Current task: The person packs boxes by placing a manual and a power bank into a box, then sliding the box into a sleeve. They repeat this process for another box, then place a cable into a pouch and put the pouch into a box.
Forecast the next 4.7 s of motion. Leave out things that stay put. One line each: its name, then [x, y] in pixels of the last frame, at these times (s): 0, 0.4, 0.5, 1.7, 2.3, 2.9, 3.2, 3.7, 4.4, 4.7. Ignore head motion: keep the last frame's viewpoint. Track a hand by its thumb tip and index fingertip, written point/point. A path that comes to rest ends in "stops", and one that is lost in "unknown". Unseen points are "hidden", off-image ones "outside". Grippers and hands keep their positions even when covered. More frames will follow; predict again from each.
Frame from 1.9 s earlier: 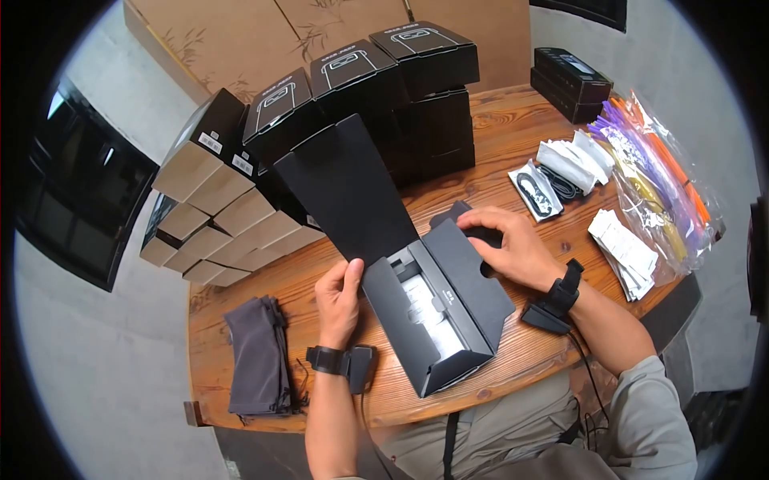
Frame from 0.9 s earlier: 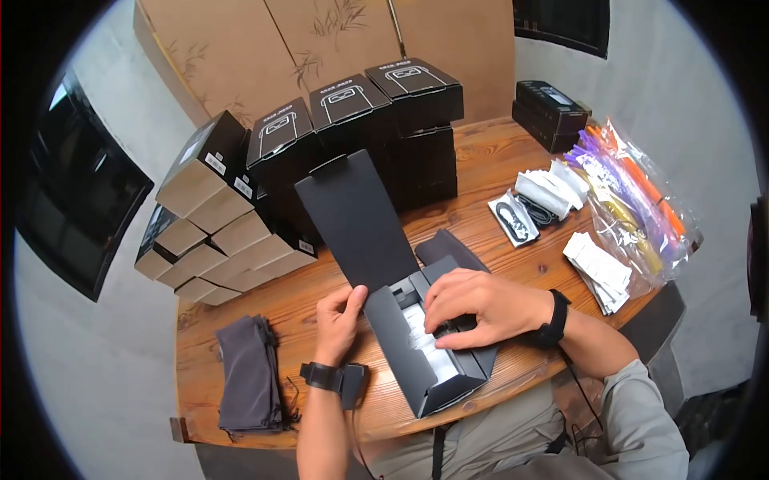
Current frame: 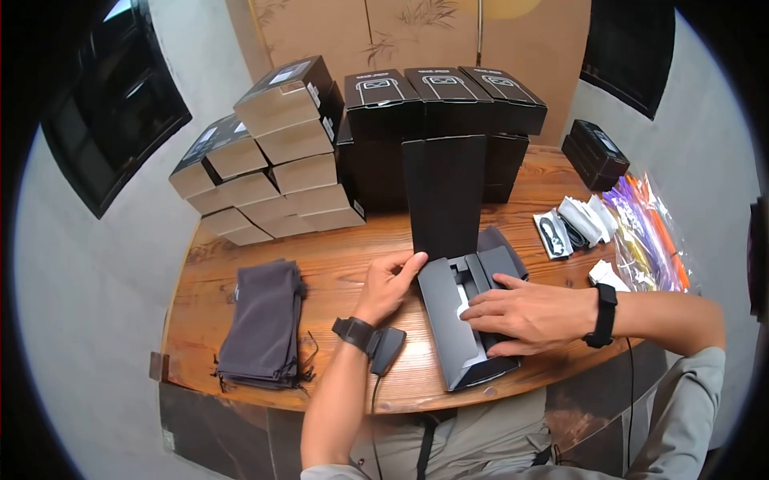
right hand: [495, 349]/[472, 321] [485, 332]/[478, 317] [479, 327]/[480, 313] [479, 335]/[475, 309] [478, 335]/[474, 309] [475, 333]/[472, 310] [474, 331]/[472, 310] [476, 329]/[474, 310] [469, 322]/[472, 311] [467, 319]/[471, 312]

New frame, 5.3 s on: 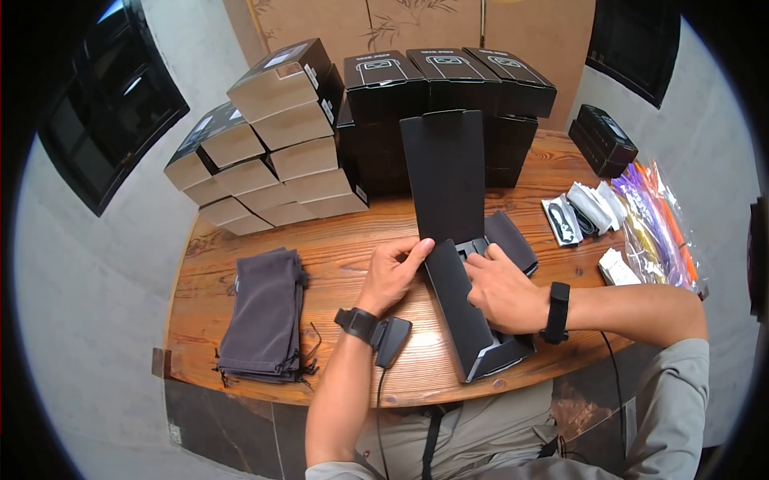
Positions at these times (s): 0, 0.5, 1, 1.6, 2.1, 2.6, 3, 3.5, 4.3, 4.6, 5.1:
folded white paper manual: hidden hidden [486, 331] [488, 333] [486, 291] [539, 242] [572, 257] [567, 293] [566, 302] [559, 311] [556, 316]
right hand: [477, 304]/[483, 302] [477, 309]/[482, 303] [471, 297]/[478, 298] [476, 300]/[476, 293] [502, 265]/[504, 254] [586, 210]/[586, 206] [604, 230]/[606, 231] [597, 274]/[596, 266] [593, 300]/[589, 288] [585, 293]/[583, 287] [575, 304]/[572, 281]

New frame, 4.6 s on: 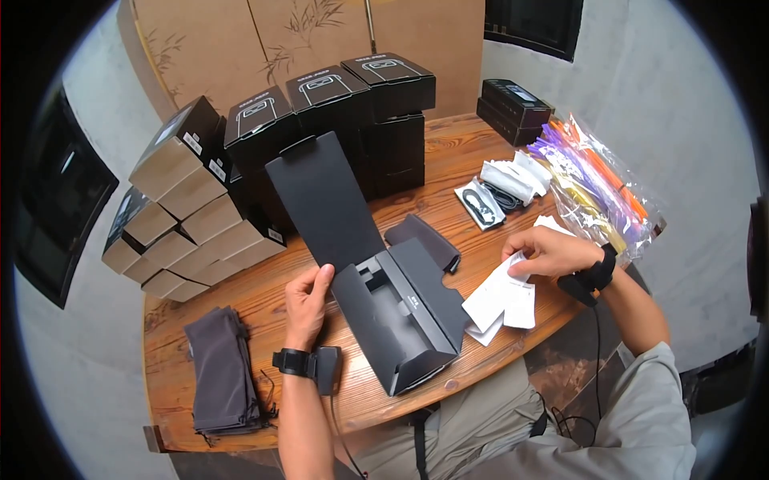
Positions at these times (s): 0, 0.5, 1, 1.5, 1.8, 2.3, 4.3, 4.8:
folded white paper manual: [491, 299] [492, 303] [491, 301] [501, 308] [499, 309] [494, 308] [505, 273] [518, 261]
small white paper card: [519, 305] [524, 318] [523, 322] [521, 324] [503, 303] [501, 300] [516, 274] [524, 235]
right hand: [514, 274]/[512, 267] [509, 285]/[499, 264] [534, 326]/[514, 308] [530, 316]/[526, 309] [517, 304]/[504, 287] [517, 307]/[499, 283] [519, 289]/[515, 267] [534, 244]/[529, 240]

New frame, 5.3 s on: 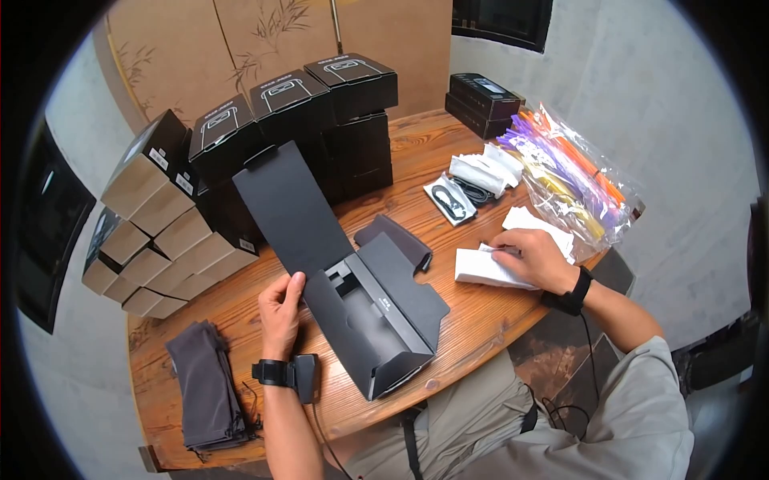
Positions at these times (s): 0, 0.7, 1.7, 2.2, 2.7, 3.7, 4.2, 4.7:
folded white paper manual: [491, 269] [488, 270] [488, 270] [485, 268] [486, 301] [499, 306] [503, 303] [493, 305]
small white paper card: [493, 250] [532, 264] [491, 246] stops
right hand: [500, 252]/[496, 241] [518, 260]/[523, 251] [501, 270]/[499, 254] [501, 282]/[502, 274] [505, 297]/[502, 284] [504, 324]/[497, 284] [503, 315]/[503, 283] [497, 310]/[497, 289]

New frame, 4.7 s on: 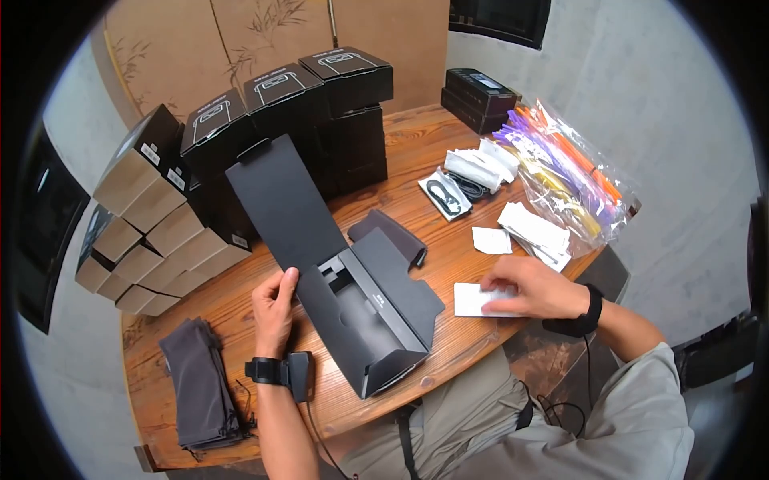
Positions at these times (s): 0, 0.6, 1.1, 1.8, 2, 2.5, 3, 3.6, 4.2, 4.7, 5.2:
folded white paper manual: [489, 301] [490, 303] [490, 303] [490, 303] [490, 303] [490, 303] [490, 303] [484, 303] [484, 304] [485, 301] [493, 274]
small white paper card: [491, 241] [491, 241] [482, 242] [490, 266] [490, 270] [495, 269] [494, 283] [497, 299] [499, 305] [498, 303] [508, 276]
right hand: [493, 307]/[493, 285] [499, 269]/[494, 255] [492, 251]/[490, 242] [497, 271]/[489, 252] [497, 273]/[492, 258] [494, 274]/[503, 265] [488, 294]/[497, 278] [491, 310]/[494, 286] [498, 323]/[498, 300] [498, 318]/[491, 283] [509, 292]/[502, 257]

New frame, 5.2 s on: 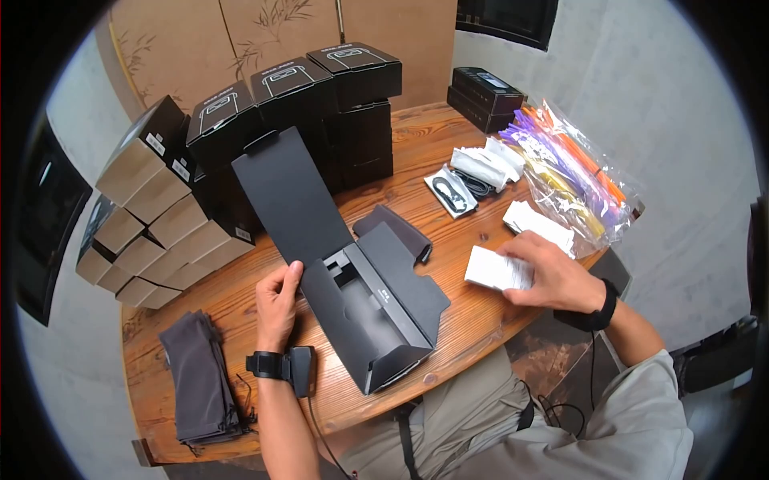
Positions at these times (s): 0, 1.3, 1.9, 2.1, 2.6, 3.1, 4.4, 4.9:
folded white paper manual: [499, 271] [534, 223] [541, 227] stops
small white paper card: [514, 274] [545, 225] hidden hidden hidden hidden hidden hidden
left hand: [298, 264]/[308, 279] [298, 265]/[309, 280] [299, 267]/[308, 275] [301, 268]/[308, 275] [297, 267]/[298, 269] [297, 266]/[297, 265] [321, 286]/[318, 261] [323, 287]/[319, 259]
right hand: [515, 290]/[508, 255] [541, 237]/[543, 207] [448, 260]/[440, 215] [424, 244]/[419, 219] [409, 240]/[401, 230] [404, 281]/[387, 262] [415, 330]/[386, 297] [402, 300]/[382, 305]

